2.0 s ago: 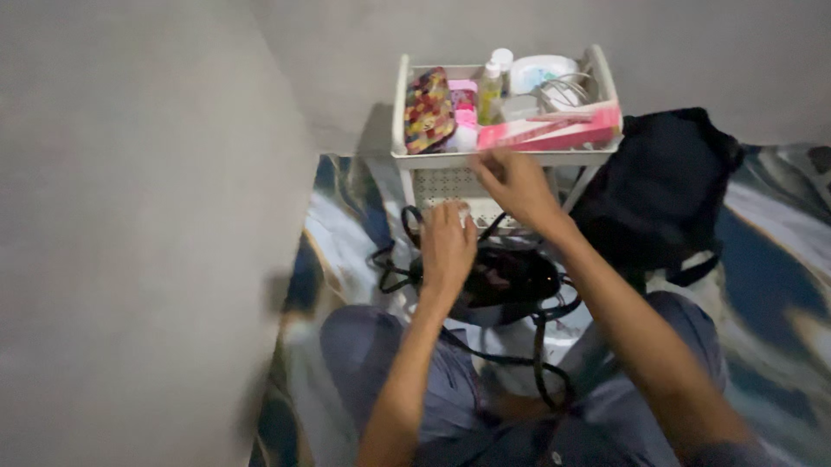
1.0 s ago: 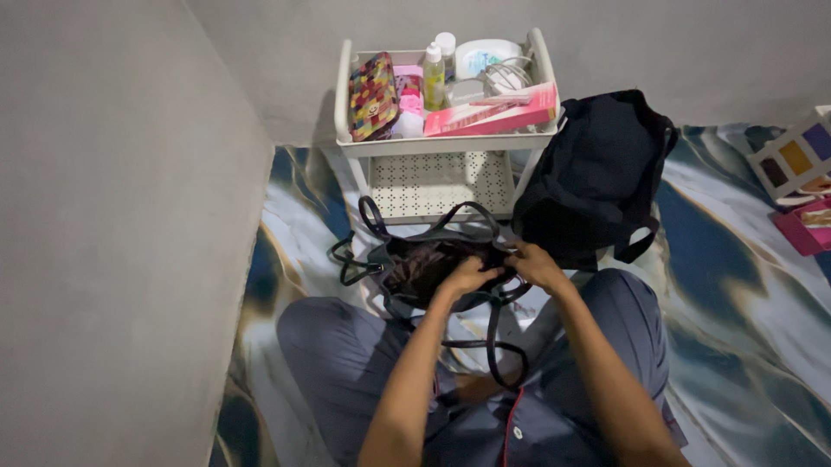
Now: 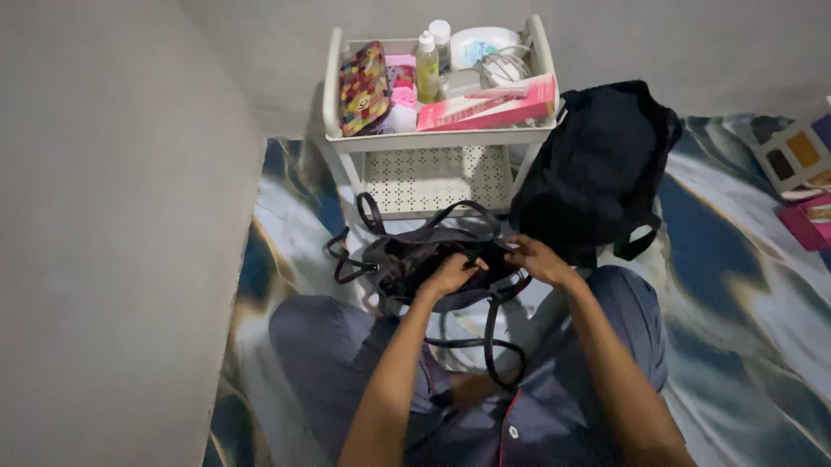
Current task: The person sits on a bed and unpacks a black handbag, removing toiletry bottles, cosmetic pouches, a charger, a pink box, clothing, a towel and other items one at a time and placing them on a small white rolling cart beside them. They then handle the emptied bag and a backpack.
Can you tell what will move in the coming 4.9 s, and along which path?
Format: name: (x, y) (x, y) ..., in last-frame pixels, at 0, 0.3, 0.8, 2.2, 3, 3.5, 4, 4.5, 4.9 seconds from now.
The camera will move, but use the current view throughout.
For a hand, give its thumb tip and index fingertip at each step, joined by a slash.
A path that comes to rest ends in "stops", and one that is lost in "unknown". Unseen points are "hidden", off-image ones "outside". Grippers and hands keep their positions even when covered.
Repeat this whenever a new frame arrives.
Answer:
left hand: (476, 271)/(486, 268) (471, 266)/(471, 265) (481, 262)/(480, 256) (496, 254)/(474, 244) (454, 261)/(443, 261) (414, 265)/(412, 267) (392, 267)/(391, 268) (394, 267)/(392, 257) (439, 296)/(441, 268)
right hand: (509, 257)/(504, 241) (507, 260)/(508, 236) (511, 254)/(513, 232) (505, 244)/(516, 243) (518, 240)/(530, 242) (522, 240)/(534, 241) (521, 242)/(535, 242) (519, 245)/(532, 239) (514, 249)/(526, 233)

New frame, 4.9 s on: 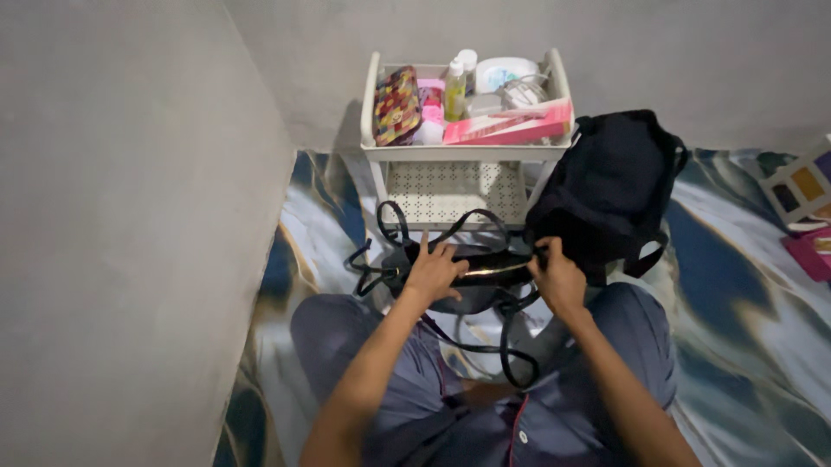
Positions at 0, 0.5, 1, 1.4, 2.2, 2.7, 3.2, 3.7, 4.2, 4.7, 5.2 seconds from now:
black leather handbag: (467, 276) (445, 269) (384, 255) (354, 239) (342, 217) stops
black fabric backpack: (608, 195) (608, 195) (608, 195) (608, 195) (608, 195) (608, 195) (609, 190) (590, 239) (527, 263) (542, 271) (480, 274)
left hand: (456, 298)/(459, 271) (440, 257)/(453, 243) (379, 238)/(388, 242) (347, 227)/(347, 233) (333, 204)/(337, 208) (436, 225)/(426, 214) (565, 236)/(576, 194) (508, 231)/(518, 220) (445, 268)/(454, 261) (485, 256)/(499, 213) (411, 233)/(426, 197)
right hand: (531, 256)/(543, 242) (483, 264)/(502, 225) (418, 273)/(417, 257) (358, 274)/(363, 251) (344, 261)/(342, 225) (518, 211)/(522, 193) (585, 222)/(588, 216) (522, 234)/(526, 228) (494, 222)/(495, 207) (519, 224)/(534, 192) (472, 222)/(500, 201)

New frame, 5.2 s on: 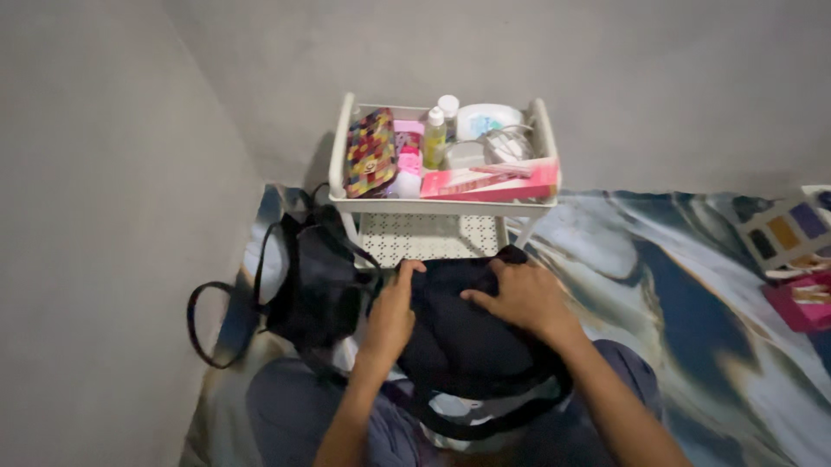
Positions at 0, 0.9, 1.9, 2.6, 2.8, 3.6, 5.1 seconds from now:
black fabric backpack: (474, 331) (488, 344) (497, 368) (497, 368) (497, 368) (497, 368) (505, 354)
folded dark navy garment: (467, 322) (474, 339) (456, 321) (448, 237) (445, 232) (432, 272) (432, 272)
white drawstring shorts: hidden hidden (497, 393) (497, 393) (497, 393) (484, 402) (492, 324)
left hand: (400, 308)/(417, 269) (428, 300)/(416, 300) (419, 300)/(412, 282) (410, 223)/(412, 204) (405, 224)/(409, 205) (445, 378)/(468, 339) (468, 336)/(474, 313)
right hand: (466, 298)/(496, 271) (499, 311)/(497, 285) (475, 304)/(485, 283) (460, 211)/(475, 193) (457, 218)/(473, 198) (506, 419)/(504, 358) (495, 382)/(483, 305)

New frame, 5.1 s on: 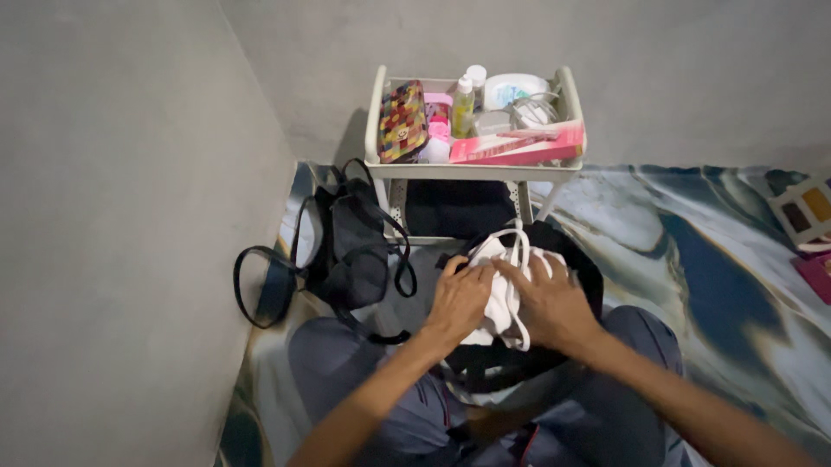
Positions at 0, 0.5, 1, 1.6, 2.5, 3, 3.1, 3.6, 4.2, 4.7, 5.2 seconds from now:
black fabric backpack: (519, 309) (513, 316) (511, 343) stops
white drawstring shorts: (506, 292) (524, 304) (475, 311) (429, 303) (404, 328) (383, 314) (394, 309) (466, 268) (478, 204) (461, 200) (450, 207)
left hand: (484, 293)/(490, 270) (454, 256)/(461, 239) (420, 277)/(436, 271) (415, 320)/(431, 313) (388, 329)/(407, 320) (375, 347)/(396, 336) (382, 342)/(400, 332) (415, 256)/(408, 242) (437, 185)/(425, 173) (469, 211)/(459, 188) (462, 233)/(460, 226)
right hand: (510, 332)/(499, 260) (580, 285)/(573, 245) (520, 303)/(508, 225) (483, 291)/(465, 219) (466, 254)/(465, 252) (477, 232)/(446, 247) (475, 241)/(446, 257) (507, 258)/(506, 250) (502, 164)/(506, 155) (469, 209)/(476, 180) (485, 224)/(484, 208)

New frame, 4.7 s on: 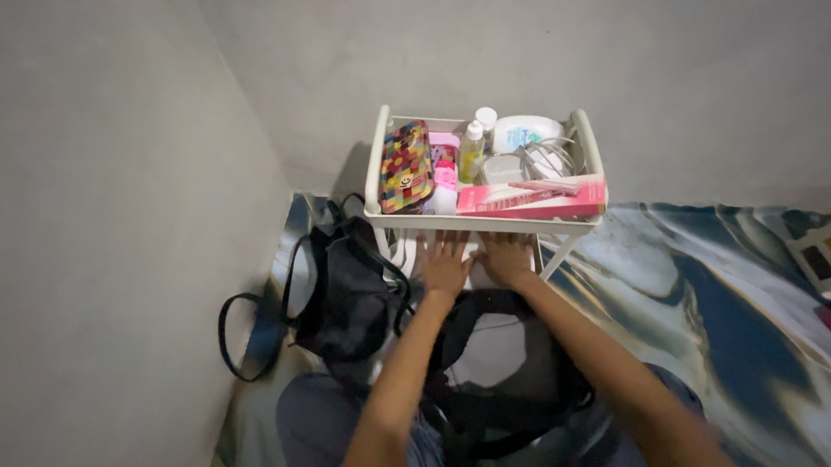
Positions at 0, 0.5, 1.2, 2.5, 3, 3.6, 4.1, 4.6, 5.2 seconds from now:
black fabric backpack: (506, 363) (506, 363) (514, 368) (515, 407) (527, 430) (521, 458) (521, 458) (521, 458) (522, 386)
white drawstring shorts: (470, 259) (466, 296) stops
folded grey garment: (500, 353) (500, 353) (489, 369) (525, 374) (569, 326) (548, 357) (464, 390) (492, 336) (472, 275)
left hand: (474, 257)/(464, 232) (469, 289)/(466, 278) (480, 410)/(446, 343) (496, 425)/(454, 334) (476, 375)/(463, 336) (466, 414)/(482, 377) (391, 447)/(433, 386) (477, 434)/(468, 377) outside/(519, 430)
right hand: (474, 255)/(482, 224) (495, 282)/(493, 264) (522, 382)/(505, 338) (568, 399)/(555, 355) (651, 329)/(627, 280) (619, 334)/(593, 320) (572, 345)/(528, 369) (535, 324)/(520, 334) (500, 249)/(494, 254)

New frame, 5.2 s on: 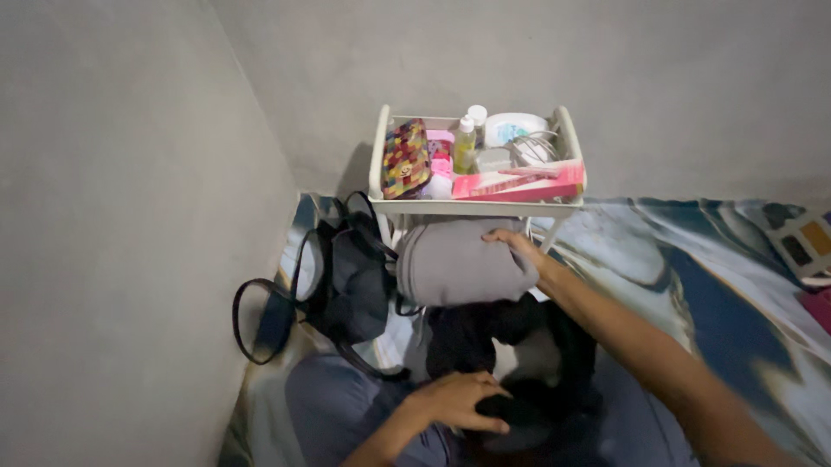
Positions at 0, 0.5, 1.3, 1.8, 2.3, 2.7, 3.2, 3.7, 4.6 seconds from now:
cream cloth: (517, 358) (517, 358) (517, 358) (517, 358) (517, 358) (517, 358) (517, 358) (488, 376) (523, 350)
left hand: (505, 435)/(509, 398) (451, 280)/(455, 226) (446, 278)/(450, 233) (451, 273)/(453, 233) (483, 324)/(468, 289) (490, 344)/(497, 315) (462, 328)/(476, 292) (456, 337)/(480, 293) (459, 323)/(489, 298)
right hand: (490, 238)/(485, 243) (492, 217)/(495, 204) (493, 267)/(497, 226) (494, 264)/(495, 220) (522, 352)/(517, 337) (548, 351)/(536, 327) (503, 355)/(495, 314) (514, 394)/(495, 380) (550, 380)/(542, 353)

